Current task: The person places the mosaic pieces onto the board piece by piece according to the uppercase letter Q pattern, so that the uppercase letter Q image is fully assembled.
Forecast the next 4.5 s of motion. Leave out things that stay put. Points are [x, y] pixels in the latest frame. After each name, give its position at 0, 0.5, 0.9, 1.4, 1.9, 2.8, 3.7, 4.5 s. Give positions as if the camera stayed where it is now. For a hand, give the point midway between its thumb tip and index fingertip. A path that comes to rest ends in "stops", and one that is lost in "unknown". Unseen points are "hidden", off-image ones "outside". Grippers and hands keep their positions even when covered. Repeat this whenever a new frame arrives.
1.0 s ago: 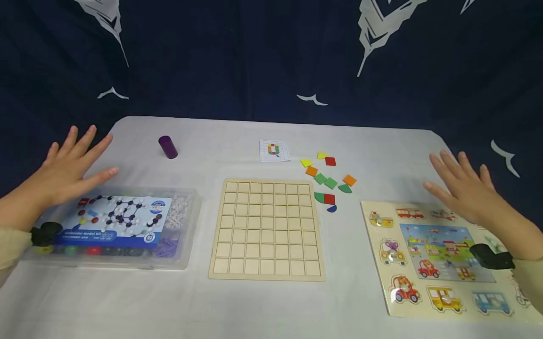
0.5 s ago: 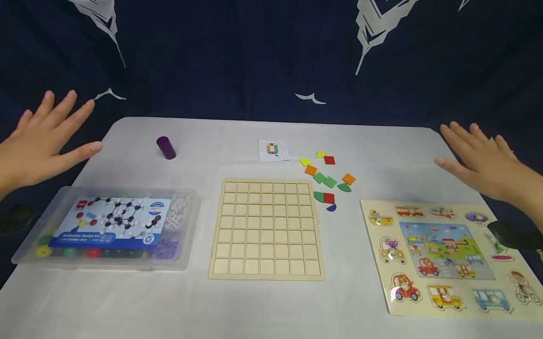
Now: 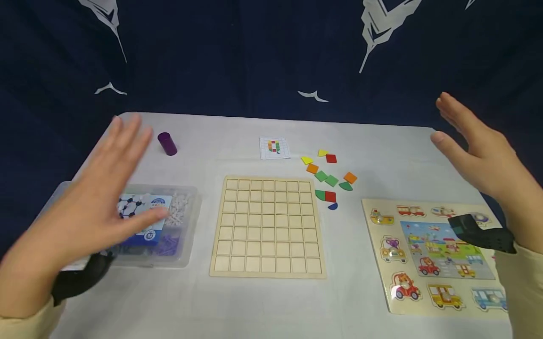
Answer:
red square tile: [330, 197] [330, 197] [330, 197] [329, 194] [330, 196] [333, 192] [272, 189] [268, 194]
left hand: [169, 175] [258, 261] [253, 270] [244, 272] [243, 272] unknown
right hand: [441, 116] [371, 151] [346, 181] [330, 194] [333, 196] [340, 193] [279, 191] [274, 195]

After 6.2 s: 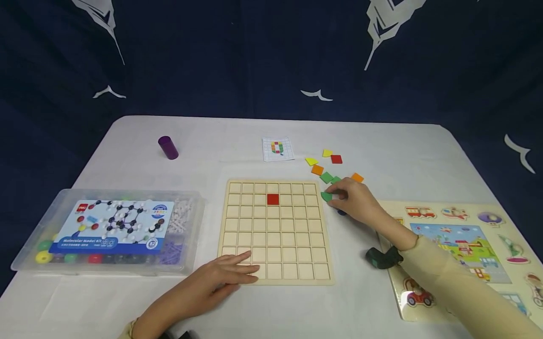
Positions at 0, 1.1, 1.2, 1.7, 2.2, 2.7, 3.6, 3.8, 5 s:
green quarter-circle tile: [327, 197] [335, 209] [334, 209] [320, 204] [294, 227] [287, 236] stops
right hand: [334, 199] [342, 210] [342, 210] [328, 203] [303, 223] [294, 233] [294, 230] [303, 216] [341, 182]

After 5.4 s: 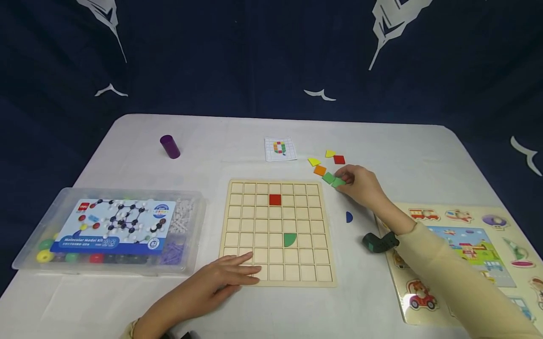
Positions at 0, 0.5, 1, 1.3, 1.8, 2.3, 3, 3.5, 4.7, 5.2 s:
green square tile: [338, 183] [337, 185] [332, 187] [318, 192] [298, 207] [289, 224] stops
right hand: [343, 183] [345, 183] [340, 182] [326, 187] [304, 202] [296, 219] [302, 206] [335, 171] [338, 180] [335, 180]

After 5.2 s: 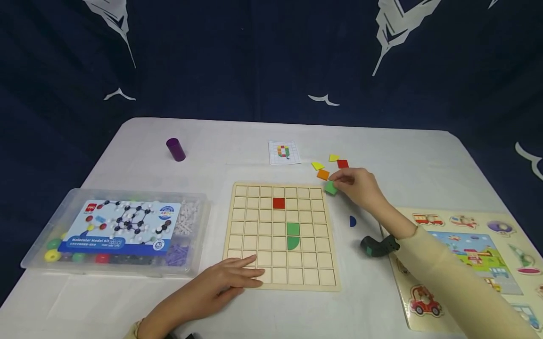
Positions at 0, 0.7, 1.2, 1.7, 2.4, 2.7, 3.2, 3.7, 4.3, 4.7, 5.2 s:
green square tile: [331, 188] [310, 188] [294, 205] [292, 214] stops
orange square tile: [364, 183] [364, 183] [364, 183] [364, 183] [364, 183] [364, 183] [364, 183] [364, 183] [363, 183] [363, 183] [336, 175]
right hand: [338, 183] [318, 183] [302, 199] [299, 210] [298, 211] [302, 201] [337, 174] [366, 178] [369, 184] [370, 182] [345, 171]

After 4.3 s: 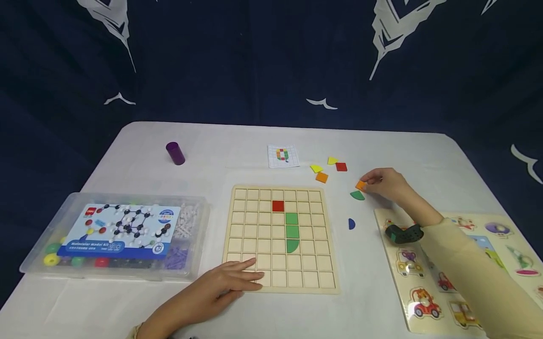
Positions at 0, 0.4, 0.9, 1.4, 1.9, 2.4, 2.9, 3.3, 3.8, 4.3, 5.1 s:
orange square tile: [361, 186] [361, 185] [335, 177] [282, 193] [264, 210] [265, 216] stops
right hand: [368, 186] [369, 184] [344, 173] [291, 189] [272, 205] [272, 211] [271, 211] [297, 187] [330, 169] [327, 176] [322, 179]

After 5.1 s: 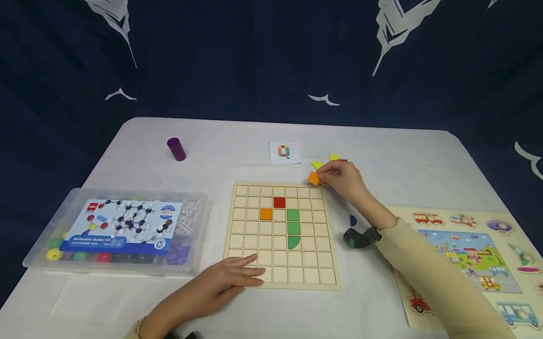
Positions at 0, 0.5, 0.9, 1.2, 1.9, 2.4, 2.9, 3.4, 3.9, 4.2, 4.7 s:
orange square tile: [314, 179] [269, 216] [266, 222] [266, 227] stops
green quarter-circle tile: [359, 192] [359, 192] [359, 192] [359, 192] [359, 192] [359, 192] [359, 191] [334, 191] [282, 215] [268, 232] [267, 240]
right hand: [324, 176] [280, 211] [275, 218] [275, 223] [324, 193] [365, 187] [365, 192] [339, 187] [288, 212] [275, 226] [274, 235]

